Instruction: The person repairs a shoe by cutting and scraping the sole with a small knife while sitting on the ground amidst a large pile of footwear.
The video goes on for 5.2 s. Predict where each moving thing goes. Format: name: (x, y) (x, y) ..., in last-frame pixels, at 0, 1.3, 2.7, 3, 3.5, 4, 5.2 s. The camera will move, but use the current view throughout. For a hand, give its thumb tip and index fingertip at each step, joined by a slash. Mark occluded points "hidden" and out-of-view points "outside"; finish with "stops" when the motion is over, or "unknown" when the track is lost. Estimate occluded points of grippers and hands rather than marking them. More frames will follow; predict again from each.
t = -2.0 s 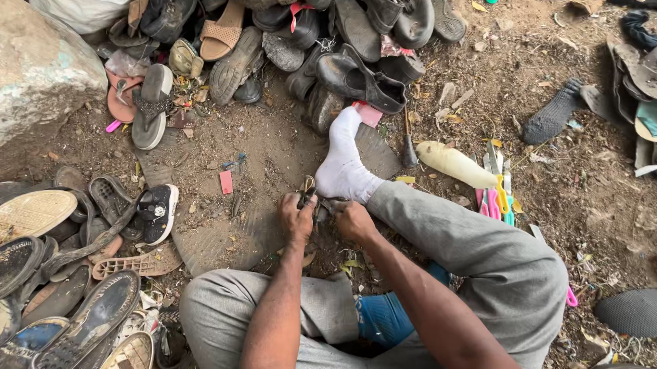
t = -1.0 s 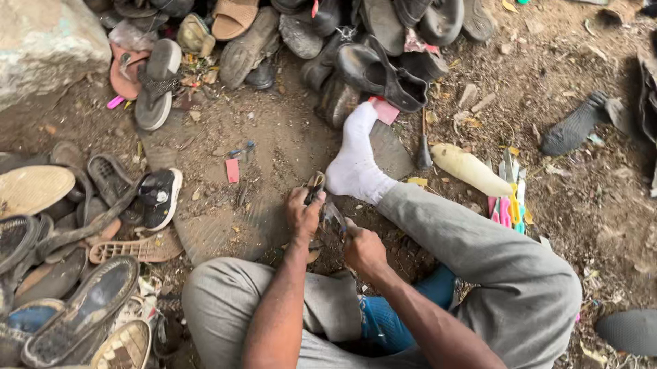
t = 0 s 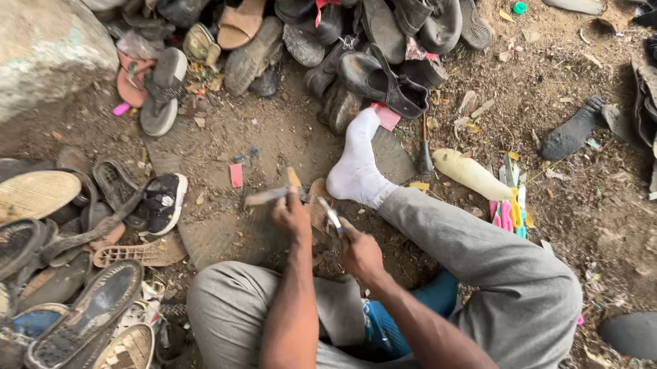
blue-handled knife: (332, 215) (324, 212) (361, 228) (345, 219) (351, 230) (351, 246) (335, 258)
dark sandal straps: (277, 191) (270, 195) (319, 165) stops
left hand: (294, 189)/(298, 191) (277, 195)/(280, 195) (345, 229)/(327, 220) (334, 224)/(325, 226) (333, 223)/(330, 223) (331, 223)/(329, 221) (281, 203)/(290, 205)
right hand: (343, 241)/(341, 221) (322, 226)/(322, 220) (363, 234)/(364, 227) (349, 221)/(350, 223) (356, 238)/(358, 236) (350, 251)/(353, 251) (343, 266)/(351, 272)

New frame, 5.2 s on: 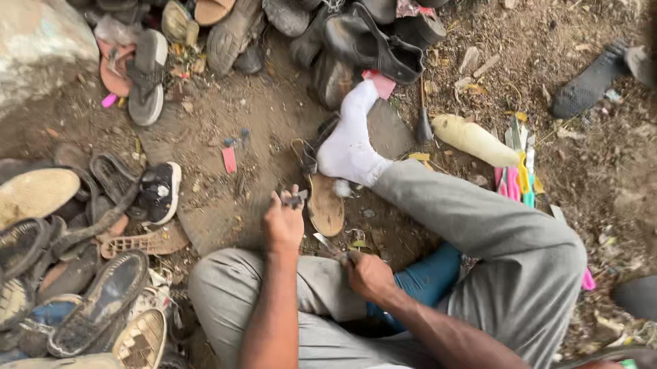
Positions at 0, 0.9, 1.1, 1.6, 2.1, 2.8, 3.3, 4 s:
blue-handled knife: (334, 249) hidden hidden hidden hidden (384, 203) (367, 207) (363, 208)
brown sandal sole: (325, 205) (320, 213) (319, 204) (333, 203) (343, 205) (349, 211) (349, 211) hidden
dark sandal straps: (308, 154) (303, 176) (303, 174) (289, 160) (289, 160) (289, 160) (267, 127) hidden
left hand: (275, 197)/(285, 199) (307, 196)/(296, 196) (296, 191)/(291, 192) (328, 202)/(321, 214) (323, 215)/(323, 223) (269, 200)/(258, 186) (296, 117)/(292, 132) (342, 197)/(339, 206)
right hand: (341, 257)/(350, 262) (323, 198)/(329, 205) (330, 213)/(332, 209) (348, 217)/(348, 209) (359, 229)/(359, 219) (394, 222)/(396, 217) (377, 221)/(378, 216) (371, 225)/(373, 219)

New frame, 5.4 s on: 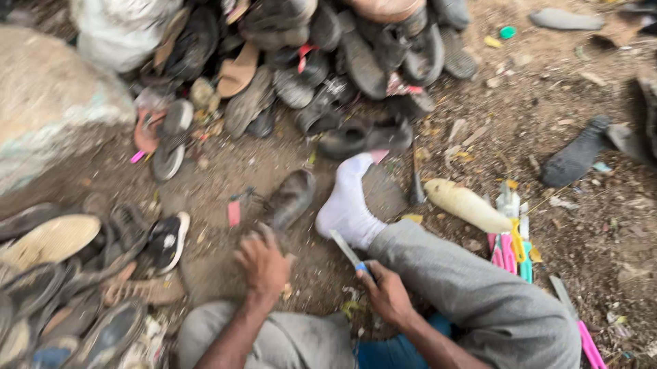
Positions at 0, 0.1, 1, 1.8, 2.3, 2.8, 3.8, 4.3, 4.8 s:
blue-handled knife: (351, 255) (347, 253) (354, 277) (273, 222) (492, 28) (466, 261) (303, 242) (314, 252) (320, 275)
dusty dark lace-up shoe: (287, 203) (288, 208) (285, 235) (285, 219) (295, 215) (309, 215) (303, 220) (309, 221) (310, 223)
left hand: (292, 250)/(267, 219) (305, 270)/(282, 237) (270, 236)/(274, 231) (307, 265)/(273, 241) (309, 259)/(269, 238) (300, 255)/(298, 244) (299, 252)/(297, 253) (303, 253)/(300, 251) (306, 254)/(304, 252)
right hand: (359, 271)/(360, 269) (355, 273)/(356, 271) (361, 290)/(364, 282) (278, 239)/(286, 236) (395, 100)/(396, 94) (416, 253)/(415, 245) (315, 262)/(321, 258) (324, 271)/(328, 264) (320, 281)/(322, 284)

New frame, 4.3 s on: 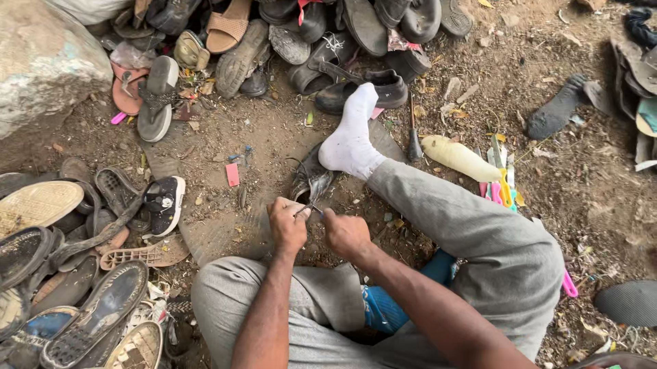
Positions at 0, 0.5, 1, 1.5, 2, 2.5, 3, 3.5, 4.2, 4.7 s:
blue-handled knife: (318, 210) (324, 232) (337, 251) (347, 257) (353, 248) (352, 244) (340, 241) (348, 248) (353, 212) (333, 226)
dusty dark lace-up shoe: (312, 180) (313, 182) (325, 191) (340, 198) (352, 192) (362, 194) (364, 196) (360, 200) (296, 209) (300, 200)
left hand: (308, 211)/(304, 209) (311, 212)/(308, 210) (330, 218)/(331, 215) (339, 213)/(341, 212) (350, 227)/(357, 217) (375, 215)/(378, 205) (378, 212)/(377, 205) (349, 214)/(352, 214) (334, 200)/(328, 200) (334, 184)/(328, 182)
right hand: (329, 227)/(332, 221) (325, 238)/(325, 242) (335, 258)/(338, 260) (346, 260)/(350, 262) (352, 255)/(350, 262) (347, 248)/(344, 260) (337, 236)/(336, 245) (341, 250)/(340, 259) (348, 218)/(353, 224) (327, 224)/(329, 237)

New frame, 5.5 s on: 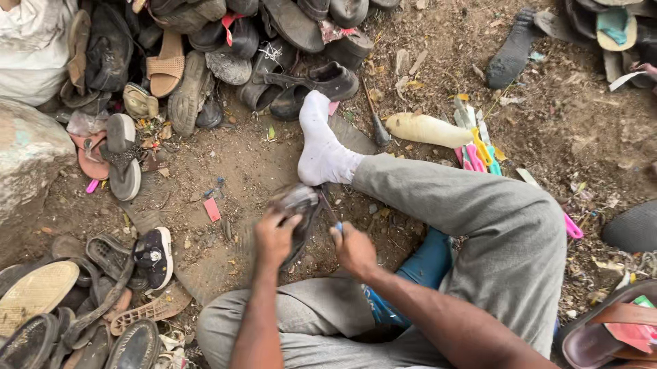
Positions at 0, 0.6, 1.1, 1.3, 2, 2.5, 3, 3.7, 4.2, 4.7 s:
blue-handled knife: (334, 217) (316, 169) (416, 148) (343, 217) (330, 246) (339, 250) (329, 273) (327, 207) (301, 194) (309, 211)
dusty dark lace-up shoe: (295, 220) (279, 232) (289, 214) (294, 213) (291, 225) (294, 229) (302, 235) (297, 241) stops
left hand: (296, 218)/(291, 209) (279, 238)/(278, 235) (312, 218)/(300, 205) (311, 208)/(302, 207) (301, 211)/(301, 205) (293, 215)/(292, 211) (272, 213)/(284, 203) (251, 230)/(233, 218) (286, 223)/(263, 205) (286, 227)/(266, 227)
right hand: (331, 232)/(336, 236) (317, 171)/(325, 181) (427, 169)/(426, 160) (355, 231)/(356, 237) (331, 253)/(338, 264) (338, 255)/(343, 268) (326, 283)/(329, 300) (334, 222)/(330, 209) (317, 207)/(311, 200) (313, 219)/(318, 224)

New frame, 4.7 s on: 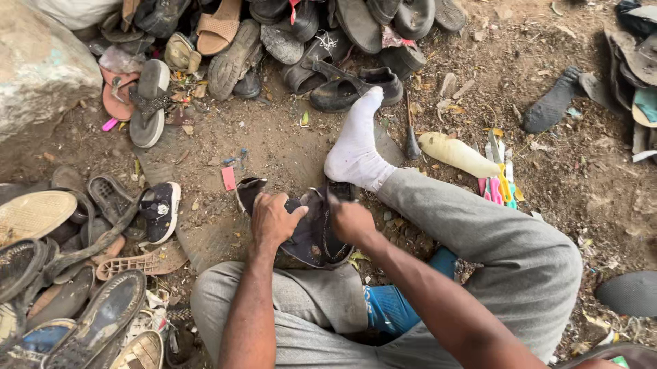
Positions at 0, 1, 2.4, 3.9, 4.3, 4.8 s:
blue-handled knife: (331, 199) (335, 252) (385, 198) (345, 202) (362, 197) (348, 208)
dusty dark lace-up shoe: (320, 225) (334, 220) (334, 220) hidden hidden hidden
black strap shoe: (356, 90) (356, 90) (356, 90) (346, 83) (309, 169) (333, 190)
dark leather shoe upper: (291, 223) (282, 227) (265, 220) hidden hidden hidden
left hand: (307, 209)/(286, 204) (287, 211)/(260, 200) (317, 206)/(302, 209) (344, 90)/(340, 91) (313, 197)/(297, 194) (315, 202)/(318, 209)
right hand: (334, 207)/(336, 213) (348, 265)/(338, 256) (388, 218)/(389, 200) (353, 221)/(353, 205) (365, 217)/(366, 201) (360, 224)/(362, 205)

